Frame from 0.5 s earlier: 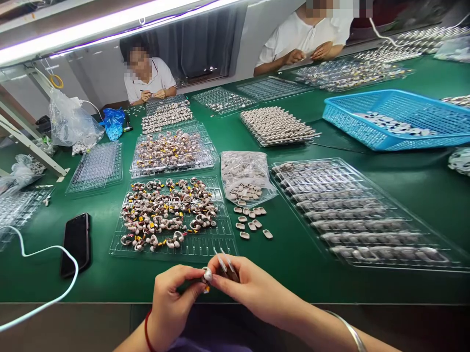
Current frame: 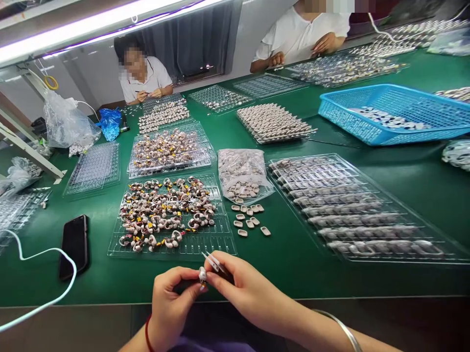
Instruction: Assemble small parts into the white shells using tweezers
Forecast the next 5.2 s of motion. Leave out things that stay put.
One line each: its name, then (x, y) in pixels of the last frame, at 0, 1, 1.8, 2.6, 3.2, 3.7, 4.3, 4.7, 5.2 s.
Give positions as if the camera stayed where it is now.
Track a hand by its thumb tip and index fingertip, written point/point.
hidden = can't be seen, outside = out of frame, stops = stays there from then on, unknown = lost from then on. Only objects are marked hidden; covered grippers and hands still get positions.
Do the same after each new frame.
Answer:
metal tweezers with white tips: (220, 269) (223, 274) hidden hidden hidden (216, 277) (240, 306) (249, 328) (249, 338)
white clip earbud with yellow flex cable: (203, 277) (205, 281) (201, 277) (200, 278) (200, 278) (200, 279) (211, 295) (215, 303) (215, 312)
left hand: (203, 285)/(204, 278) (214, 291)/(211, 279) (196, 275)/(204, 273) (194, 276)/(204, 275) (194, 275)/(203, 273) (197, 279)/(200, 273) (210, 294)/(203, 281) (213, 302)/(208, 286) (211, 305)/(203, 296)
right hand: (205, 274)/(211, 283) (216, 282)/(207, 286) (223, 273)/(210, 281) (222, 296)/(210, 286) (222, 293)/(209, 282) (225, 280)/(206, 267) (222, 288)/(213, 298) (228, 302)/(217, 303) (232, 313)/(214, 313)

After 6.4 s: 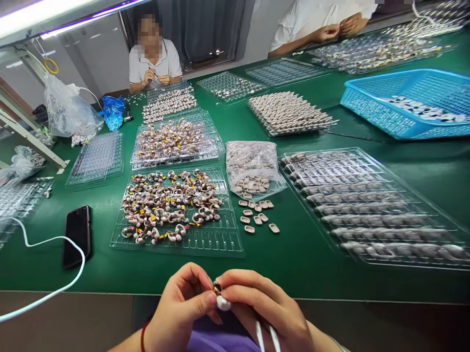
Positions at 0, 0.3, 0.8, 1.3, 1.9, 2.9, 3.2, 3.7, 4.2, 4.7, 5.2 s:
metal tweezers with white tips: (266, 332) (263, 331) (257, 326) (254, 299) (225, 281) (222, 276) (220, 273) (216, 272) (261, 251) (259, 247) (256, 277)
white clip earbud with yellow flex cable: (222, 299) (222, 299) (224, 300) (221, 295) (201, 273) (200, 267) (202, 269) (201, 269) (196, 268) (200, 271) (203, 276)
small white oval shell cover: (249, 229) (249, 229) (249, 229) (249, 229) (249, 229) (249, 229) (249, 229) (249, 229) (249, 229) (241, 238) (219, 274)
left hand: (218, 295)/(210, 289) (219, 297)/(207, 286) (224, 299)/(209, 280) (224, 296)/(219, 281) (206, 279)/(198, 272) (207, 273)/(199, 268) (207, 273)/(200, 270) (206, 273)/(199, 269) (201, 273)/(194, 268) (206, 276)/(197, 269) (210, 282)/(201, 273)
right hand: (235, 298)/(222, 300) (231, 300)/(223, 296) (232, 302)/(221, 299) (228, 292)/(225, 281) (235, 285)/(214, 267) (235, 284)/(212, 264) (233, 280)/(212, 260) (239, 284)/(213, 263) (244, 247)/(236, 234) (245, 240)/(233, 234) (220, 275)/(213, 270)

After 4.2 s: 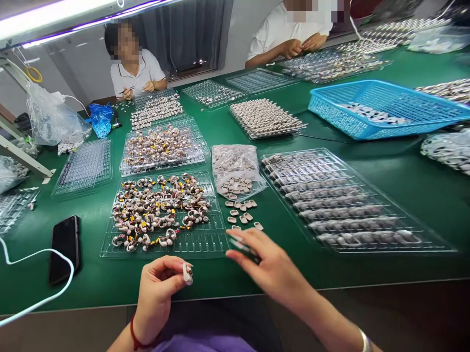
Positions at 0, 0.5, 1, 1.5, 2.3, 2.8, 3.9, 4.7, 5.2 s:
metal tweezers with white tips: (248, 251) (245, 247) (243, 278) (234, 284) (232, 284) (231, 283) (237, 283) (232, 301) (229, 299)
white clip earbud with yellow flex cable: (187, 274) (191, 277) (194, 281) (198, 283) (203, 275) (203, 275) (204, 286) (201, 279) (201, 280)
small white oval shell cover: (236, 230) (228, 240) (208, 278) (203, 281) (198, 279) (198, 279) (199, 290) (196, 285) (197, 286)
left hand: (192, 278)/(185, 274) (197, 281)/(188, 275) (201, 287)/(192, 278) (202, 286)/(196, 279) (204, 286)/(197, 275) (204, 286)/(200, 279) (203, 294)/(196, 289) (201, 287)/(199, 284) (201, 288)/(200, 285)
right hand: (233, 248)/(224, 236) (233, 242)/(221, 237) (210, 279)/(203, 274) (206, 279)/(201, 282) (206, 277)/(202, 284) (204, 277)/(200, 284) (201, 291)/(206, 299) (207, 288)/(195, 284) (209, 287)/(198, 290)

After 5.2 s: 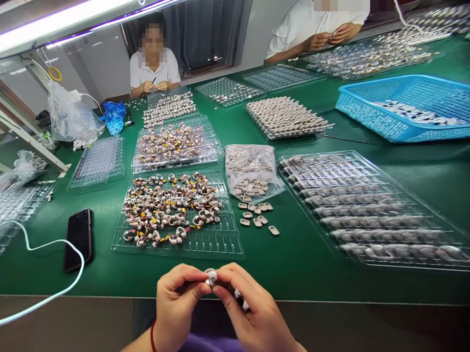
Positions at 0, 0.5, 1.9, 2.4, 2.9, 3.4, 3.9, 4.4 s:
metal tweezers with white tips: (241, 299) (250, 293) (245, 310) (250, 300) hidden hidden hidden (241, 222)
white clip earbud with yellow flex cable: (211, 278) (213, 281) (217, 285) (212, 284) (324, 167) (325, 145) hidden hidden
left hand: (211, 286)/(210, 282) (213, 289)/(210, 289) (223, 297)/(211, 288) (211, 271)/(215, 288) (184, 255)/(187, 254) (184, 257)/(184, 256) (183, 262)/(184, 266) (201, 228)/(208, 216)
right hand: (220, 285)/(209, 287) (211, 285)/(216, 302) (228, 284)/(211, 266) (221, 288)/(206, 270) (300, 170)/(302, 172) (302, 146)/(301, 146) (218, 215)/(207, 213) (226, 223)/(216, 220)

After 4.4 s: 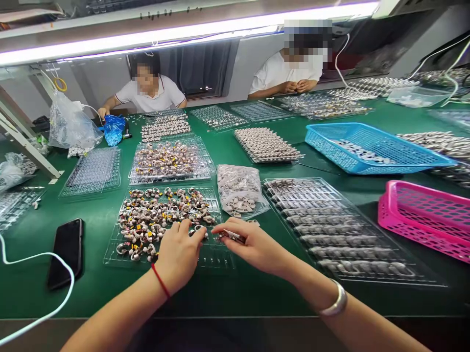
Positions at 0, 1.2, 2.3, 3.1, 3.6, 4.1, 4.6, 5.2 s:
metal tweezers with white tips: (236, 238) (250, 291) (263, 319) (266, 321) (258, 301) (253, 302) (248, 299) (243, 292)
white clip earbud with yellow flex cable: (203, 234) (211, 295) (216, 302) (221, 318) (216, 292) (213, 290) (213, 292) (219, 295)
left hand: (198, 242)/(205, 231) (209, 294)/(213, 285) (212, 303)/(218, 295) (226, 315)/(217, 323) (215, 294)/(212, 291) (212, 293)/(211, 286) (215, 296)/(211, 294) (212, 299)/(220, 292)
right hand: (223, 238)/(213, 235) (224, 289)/(211, 281) (219, 306)/(218, 309) (219, 315)/(222, 331) (220, 289)/(219, 284) (217, 293)/(219, 291) (212, 296)/(212, 301) (219, 299)/(221, 305)

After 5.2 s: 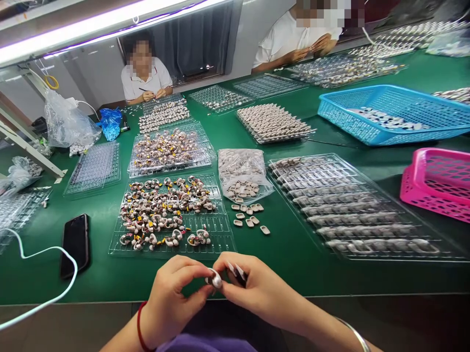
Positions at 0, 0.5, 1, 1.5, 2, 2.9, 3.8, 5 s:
metal tweezers with white tips: (239, 276) (240, 284) (236, 270) (232, 269) (224, 273) (224, 273) (229, 272) (263, 286)
white clip earbud with yellow flex cable: (215, 280) (211, 280) (207, 278) (206, 278) (202, 278) (199, 276) (207, 278) (199, 271)
left hand: (209, 283)/(216, 277) (206, 285)/(220, 276) (201, 280)/(208, 273) (202, 284)/(209, 275) (202, 283)/(205, 280) (201, 282)/(202, 279) (207, 282)/(204, 284) (194, 271)/(200, 268)
right hand: (215, 283)/(218, 288) (210, 283)/(215, 280) (201, 287)/(210, 284) (200, 279)/(212, 283) (207, 275)/(214, 286) (206, 281)/(212, 289) (219, 278)/(213, 282) (217, 285)/(203, 271)

